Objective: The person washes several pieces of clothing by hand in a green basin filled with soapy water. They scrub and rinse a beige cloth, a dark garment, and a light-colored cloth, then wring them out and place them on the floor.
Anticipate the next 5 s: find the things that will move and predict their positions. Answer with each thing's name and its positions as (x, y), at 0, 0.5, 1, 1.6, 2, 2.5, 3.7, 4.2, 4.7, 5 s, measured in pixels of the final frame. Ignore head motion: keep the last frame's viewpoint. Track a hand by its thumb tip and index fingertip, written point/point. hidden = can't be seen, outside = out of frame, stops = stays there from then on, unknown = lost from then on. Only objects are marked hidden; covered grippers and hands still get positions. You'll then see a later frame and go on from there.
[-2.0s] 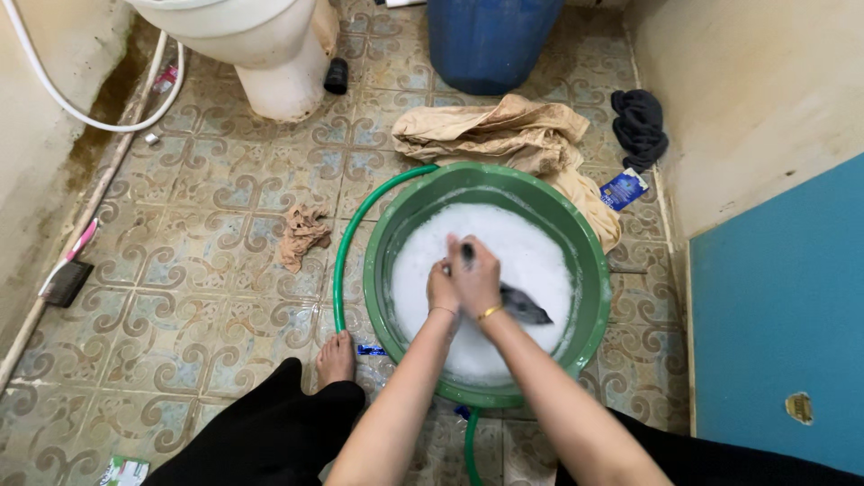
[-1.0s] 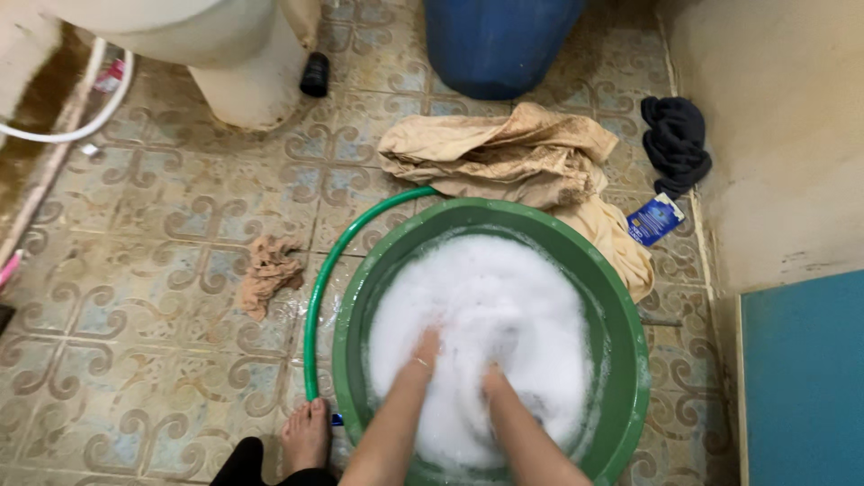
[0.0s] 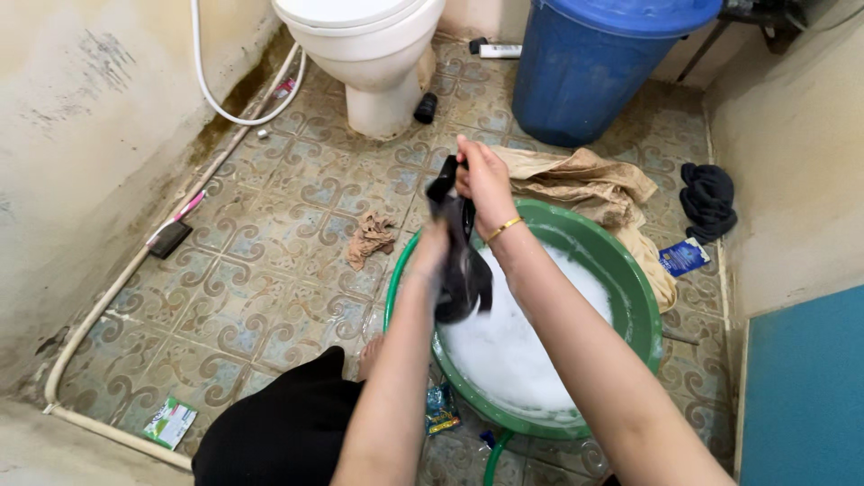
dark grey bra: (459, 263) (391, 214) (373, 270) stops
cream-colored cloth: (649, 266) (649, 266) (649, 266) (637, 247) (676, 221) (609, 203) (572, 304) (530, 325) (539, 316) (555, 297)
left hand: (444, 215)/(453, 217) (380, 178)/(354, 150) (525, 300)/(528, 273) (512, 337)/(507, 329) (530, 322)/(526, 302) (514, 218)/(539, 227) (498, 331)/(512, 302) (486, 356)/(477, 341) (535, 276)/(554, 263) (535, 257)/(525, 254)
right hand: (462, 139)/(464, 160) (402, 180)/(422, 158) (611, 247)/(611, 245) (617, 265)/(651, 248) (686, 213)/(706, 211) (593, 230)/(621, 206) (523, 351)/(521, 344) (508, 390)/(502, 386) (554, 285)/(564, 273) (602, 278)/(612, 278)

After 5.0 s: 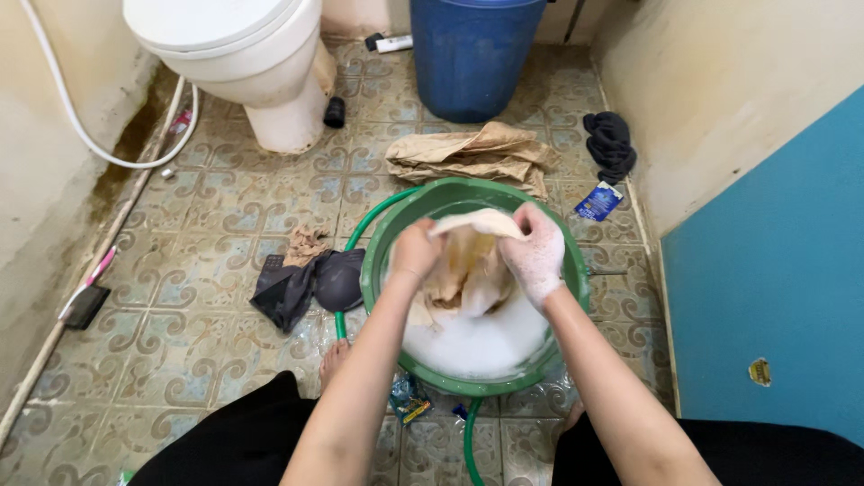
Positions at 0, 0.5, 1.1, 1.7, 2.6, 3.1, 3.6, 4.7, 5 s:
cream-colored cloth: (468, 263) (468, 258) (475, 218) (461, 291) (470, 283) (494, 252) (509, 165) (478, 261) (474, 272)
left hand: (446, 232)/(437, 231) (436, 209)/(438, 225) (464, 164)/(454, 168) (448, 304)/(447, 287) (436, 305)/(432, 289) (427, 205)/(428, 206) (456, 49)/(449, 25) (451, 279)/(443, 267) (444, 296)/(437, 291)
right hand: (501, 235)/(510, 233) (492, 239)/(472, 230) (498, 165)/(485, 174) (465, 297)/(474, 281) (493, 276)/(502, 272) (549, 216)/(563, 209) (590, 4)/(588, 10) (473, 278)/(486, 258) (488, 287)/(500, 270)

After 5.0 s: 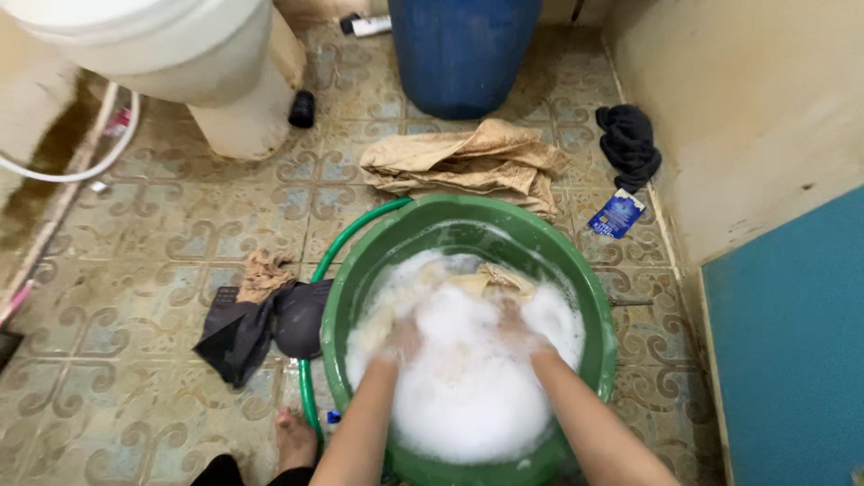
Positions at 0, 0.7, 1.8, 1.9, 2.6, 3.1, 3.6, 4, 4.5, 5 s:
cream-colored cloth: (466, 300) (436, 356) (471, 364) (480, 367) (489, 362) (458, 357) (471, 384) (483, 356) (489, 369) (486, 401)
left hand: (430, 326)/(422, 319) (443, 305)/(463, 306) (476, 319)/(482, 316) (488, 329)/(487, 329) (466, 373)/(450, 318) (460, 313)/(470, 301) (457, 336)/(460, 302) (414, 309)/(442, 298) (460, 314)/(489, 308) (459, 327)/(462, 329)
right hand: (482, 317)/(496, 294) (434, 325)/(444, 323) (440, 335)/(452, 348) (465, 310)/(469, 322) (486, 337)/(454, 312) (449, 327)/(462, 327) (470, 347)/(467, 324) (497, 303)/(489, 265) (454, 329)/(468, 330) (456, 389)/(452, 348)

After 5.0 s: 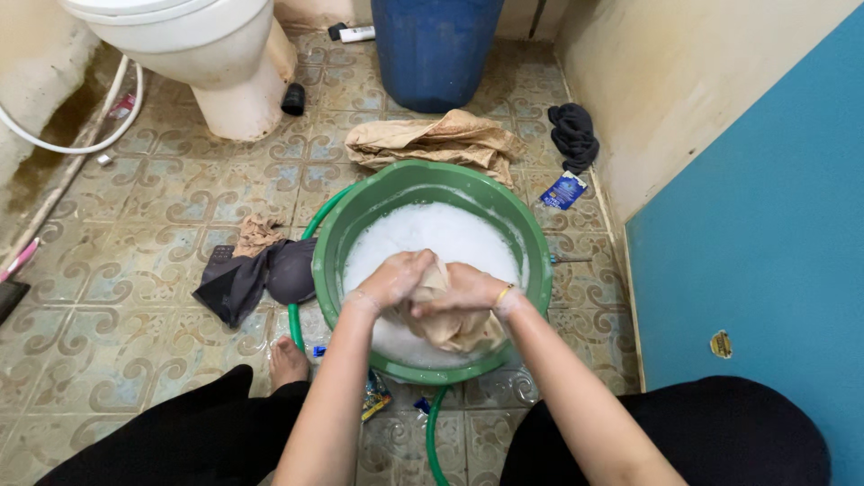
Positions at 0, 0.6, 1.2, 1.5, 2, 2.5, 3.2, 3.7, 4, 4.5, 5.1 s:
cream-colored cloth: (450, 313) (459, 264) (447, 288) (446, 301) (444, 269) (422, 274) (435, 308) (445, 277) (432, 284) (444, 287) (430, 292)
left hand: (428, 253)/(431, 263) (415, 247)/(441, 245) (447, 255)/(455, 255) (441, 267)/(438, 251) (441, 283)/(431, 251) (383, 226)/(418, 217) (430, 246)/(425, 245) (431, 284)/(433, 268) (404, 246)/(423, 244) (439, 252)/(429, 247) (415, 246)/(407, 224)
right hand: (425, 298)/(423, 276) (486, 202)/(483, 182) (430, 244)/(441, 253) (461, 262)/(468, 214) (455, 235)/(446, 190) (385, 268)/(401, 221) (440, 280)/(447, 205) (462, 222)/(453, 209) (425, 248)/(440, 218) (439, 238)/(459, 212) (429, 245)/(421, 242)

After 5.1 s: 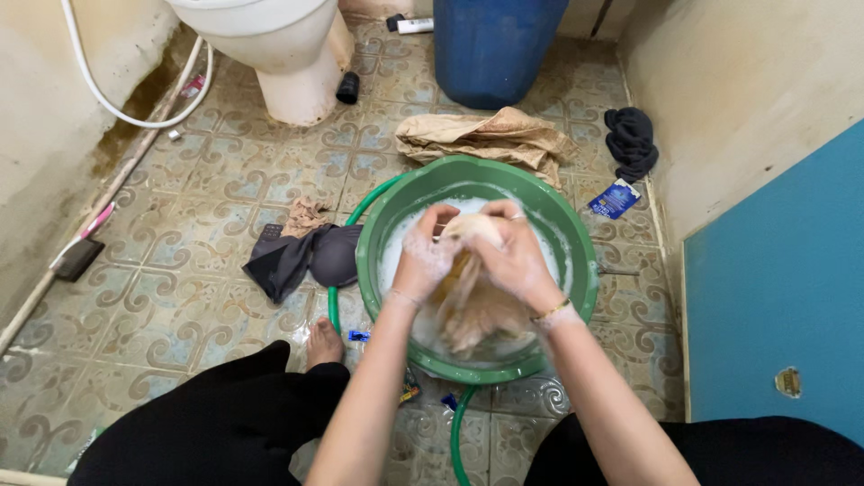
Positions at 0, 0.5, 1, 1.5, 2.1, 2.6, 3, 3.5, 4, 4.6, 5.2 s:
cream-colored cloth: (473, 290) (477, 268) (492, 298) (470, 297) (498, 255) (486, 288) (473, 308) (512, 275) (495, 288) (473, 296) (512, 294)
left hand: (461, 242)/(455, 219) (473, 248)/(482, 234) (490, 255)/(488, 250) (464, 261)/(460, 236) (451, 238)/(463, 230) (495, 257)/(490, 233) (488, 256)/(478, 230) (481, 242)/(480, 266) (492, 265)/(482, 257) (460, 246)/(462, 216) (517, 265)/(500, 255)
right hand: (477, 243)/(469, 240) (476, 236)/(477, 223) (497, 230)/(519, 198) (486, 255)/(490, 245) (565, 179)/(541, 176) (485, 225)/(495, 222) (473, 284)/(472, 241) (560, 199)/(535, 195) (523, 235)/(535, 220) (484, 243)/(466, 239) (576, 208)/(553, 217)

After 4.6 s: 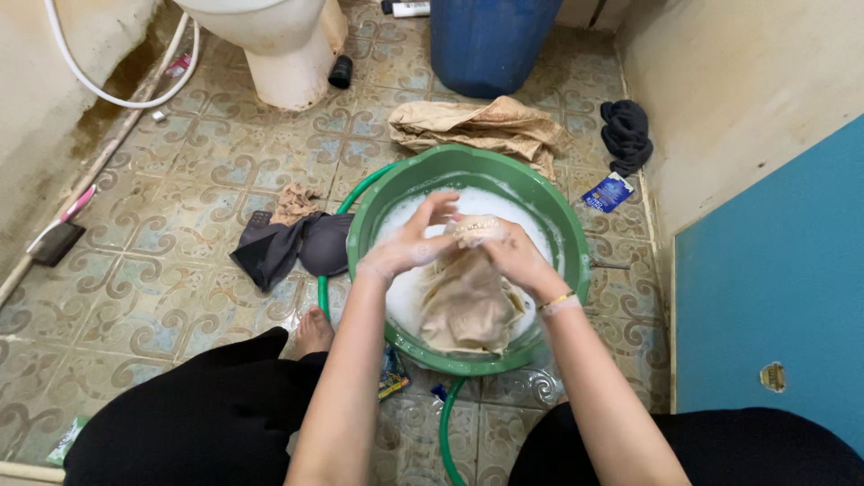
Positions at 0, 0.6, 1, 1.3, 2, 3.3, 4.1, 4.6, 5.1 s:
cream-colored cloth: (467, 290) (506, 289) (475, 302) (473, 293) (484, 294) (464, 302) (449, 281) (478, 214) (464, 207)
left hand: (454, 239)/(457, 209) (511, 259)/(494, 249) (492, 253)/(482, 239) (470, 244)/(468, 242) (488, 250)/(475, 259) (448, 283)/(444, 278) (431, 231)/(430, 246) (449, 146)/(473, 159) (357, 149)/(368, 153)
right hand: (478, 237)/(461, 232) (572, 202)/(549, 211) (485, 276)/(479, 243) (489, 261)/(474, 249) (514, 218)/(509, 228) (481, 272)/(490, 266) (464, 275)/(470, 235) (439, 276)/(459, 239) (499, 212)/(498, 191)

